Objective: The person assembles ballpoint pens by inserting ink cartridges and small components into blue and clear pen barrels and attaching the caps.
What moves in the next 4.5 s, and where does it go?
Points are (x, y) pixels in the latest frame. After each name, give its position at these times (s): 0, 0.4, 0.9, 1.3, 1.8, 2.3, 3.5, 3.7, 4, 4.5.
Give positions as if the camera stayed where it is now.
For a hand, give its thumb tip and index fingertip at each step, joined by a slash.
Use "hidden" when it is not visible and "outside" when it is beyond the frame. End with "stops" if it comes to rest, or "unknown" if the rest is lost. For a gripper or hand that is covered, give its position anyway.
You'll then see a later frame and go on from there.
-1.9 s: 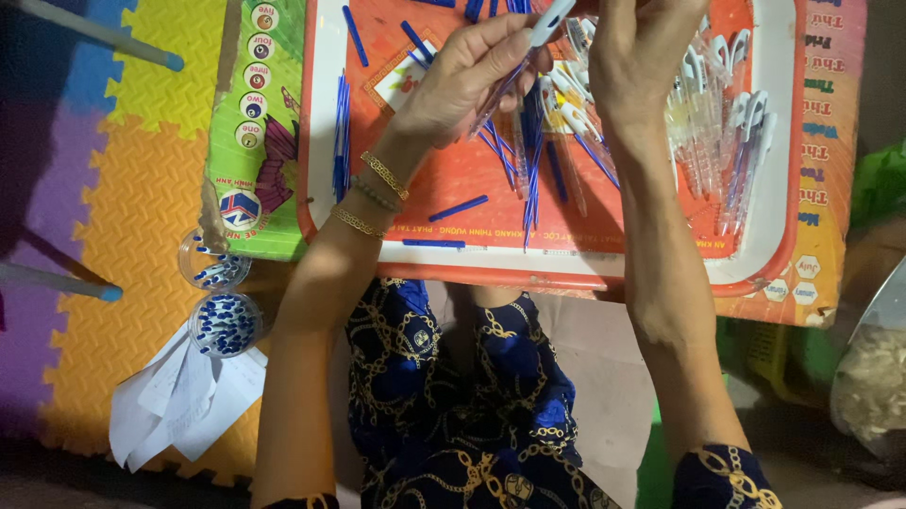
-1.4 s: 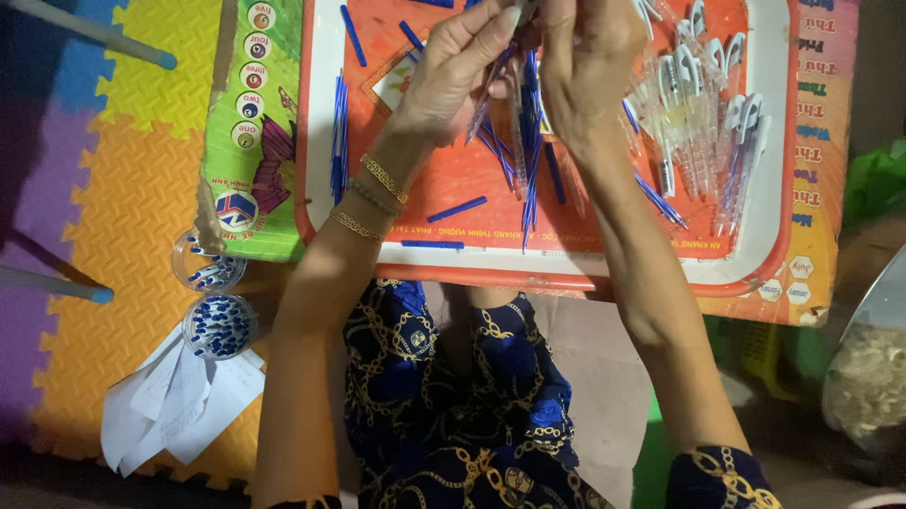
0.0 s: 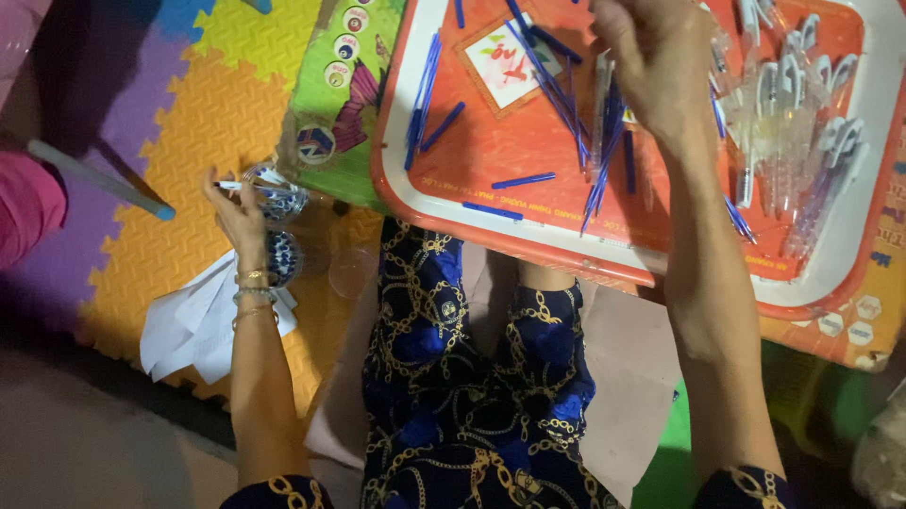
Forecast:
short blue plastic tube: (443, 126) (443, 126) (443, 126) (443, 126) (460, 124) (468, 139) (522, 114) (536, 107) (559, 122) (559, 122)
left hand: (242, 180)/(213, 164) (300, 187)/(297, 179) (295, 188)/(264, 166) (390, 139)/(398, 114) (513, 169)/(519, 135) (532, 2)/(544, 1) outside (537, 12)/(539, 15) (550, 19)/(544, 27) (567, 18)/outside
right hand: (610, 9)/(606, 40) (501, 174)/(502, 146) (521, 156)/(514, 157) (559, 120)/(561, 125) (559, 92)/(584, 106) (629, 43)/(627, 48) (525, 114)/(517, 94) (525, 114)/(530, 97) (657, 32)/(664, 41) (681, 23)/(681, 21)

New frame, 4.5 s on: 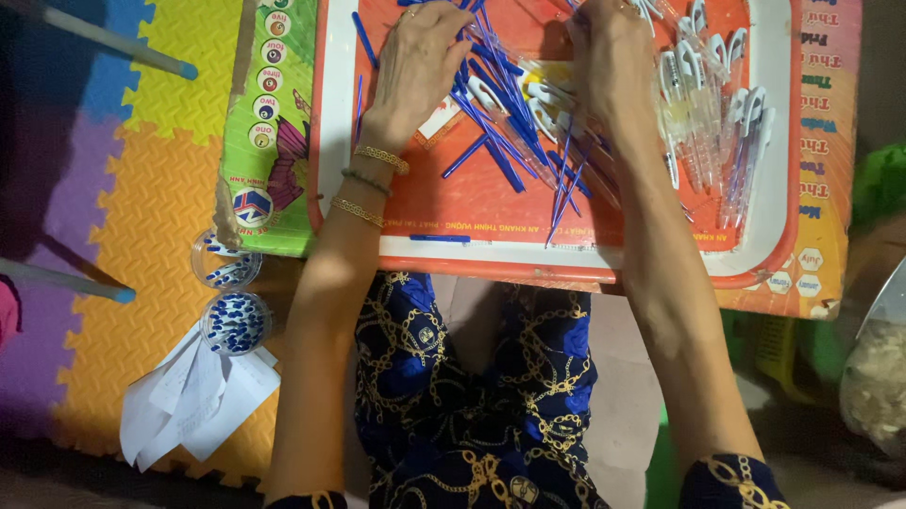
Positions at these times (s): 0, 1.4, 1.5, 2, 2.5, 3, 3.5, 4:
thin blue ink refill: hidden (504, 11) (489, 23) (491, 29) (491, 32) (493, 33) (492, 36) (492, 83)
left hand: (470, 41)/(469, 13) outside outside outside outside (460, 6)/(465, 6) (456, 3)/outside (463, 8)/(456, 19)
right hand: (578, 27)/(578, 25) (517, 32)/(507, 25) (508, 42)/(502, 33) (507, 50)/(502, 41) (510, 51)/(504, 47) (513, 48)/(510, 47) (516, 50)/(505, 34) (484, 91)/(455, 58)

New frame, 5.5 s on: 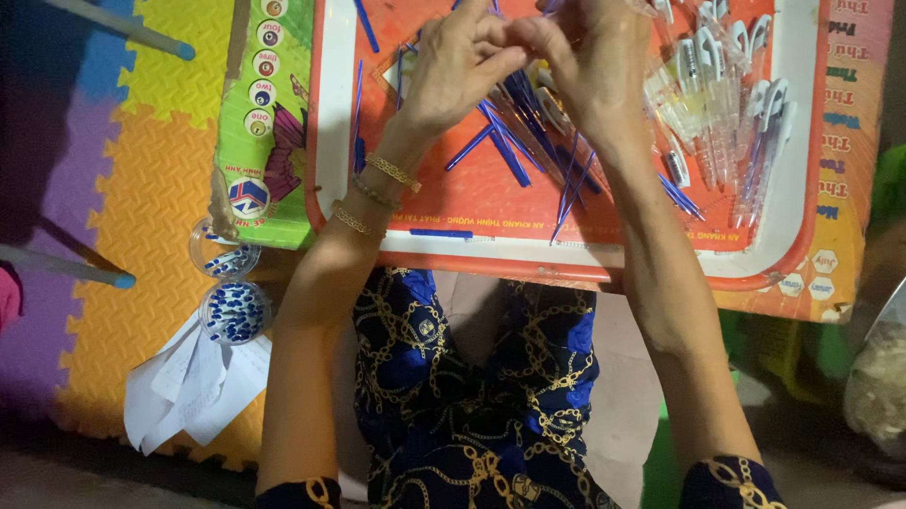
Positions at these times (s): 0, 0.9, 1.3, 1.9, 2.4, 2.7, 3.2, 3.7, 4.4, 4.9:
clear pen barrel with white cap: hidden (551, 11) (579, 64) (522, 38) (521, 37) (522, 37) (530, 64) (507, 64) (454, 54) (478, 40)
left hand: (523, 54)/(522, 18) outside outside outside outside/(497, 6) (506, 3)/(527, 13) (538, 61)/(544, 11) (536, 44)/(534, 4) outside/(468, 11) (506, 5)/(518, 9)
right hand: (521, 10)/(543, 22) (591, 8)/(595, 11) outside/(576, 1) (508, 46)/(518, 17) (504, 48)/(513, 21) (507, 44)/(517, 18) (521, 33)/(540, 18) outside/(566, 5) (520, 100)/(543, 108) (566, 9)/(564, 4)

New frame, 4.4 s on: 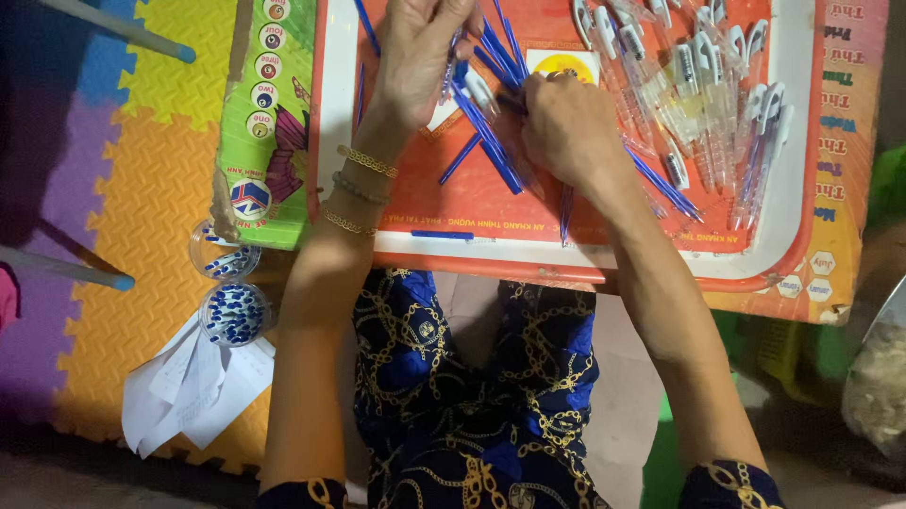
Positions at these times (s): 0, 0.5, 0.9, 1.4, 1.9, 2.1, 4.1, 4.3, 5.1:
clear pen barrel with white cap: (454, 57) (479, 42) (503, 32) (509, 32) (520, 40) (525, 44) (549, 54) (552, 52) (534, 34)
blue plastic pen tube: hidden (547, 55) (567, 18) outside hidden hidden hidden hidden hidden
left hand: outside/(469, 13) (507, 8)/(518, 12) (531, 56)/outside (528, 47)/outside (533, 58)/(554, 30) (531, 61)/(553, 30) (552, 74)/(576, 55) (556, 73)/(577, 57) (544, 55)/(551, 36)
right hand: (520, 102)/(542, 110) (566, 12)/(564, 7) (574, 7)/outside outside outside outside unknown

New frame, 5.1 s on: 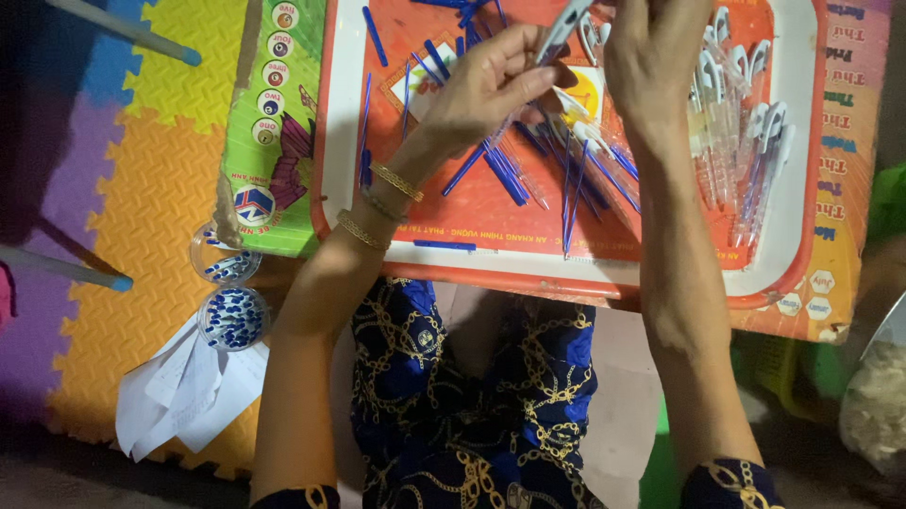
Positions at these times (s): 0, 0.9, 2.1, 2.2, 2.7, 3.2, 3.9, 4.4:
clear pen barrel with white cap: (546, 54) (550, 84) (547, 69) (547, 74) (538, 95) (536, 95) (536, 111) (523, 92)
left hand: (556, 75)/(562, 56) (571, 104)/(580, 55) (555, 77)/(583, 37) (554, 78)/(583, 42) (550, 82)/(579, 57) (550, 86)/(579, 66) (549, 82)/(570, 91) (539, 75)/(561, 62)

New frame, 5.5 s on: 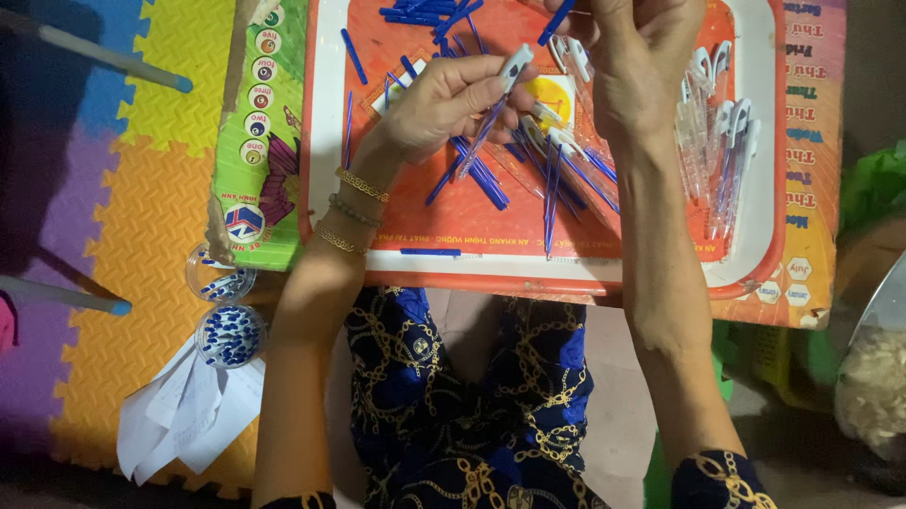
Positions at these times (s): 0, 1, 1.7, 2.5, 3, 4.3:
blue plastic pen tube: (556, 20) (543, 23) (538, 31) (533, 38) (524, 39) (537, 32)
left hand: (506, 85)/(535, 74) (502, 92)/(517, 40) (507, 101)/(527, 48) (505, 101)/(527, 50) (508, 93)/(530, 60) (515, 82)/(533, 52)

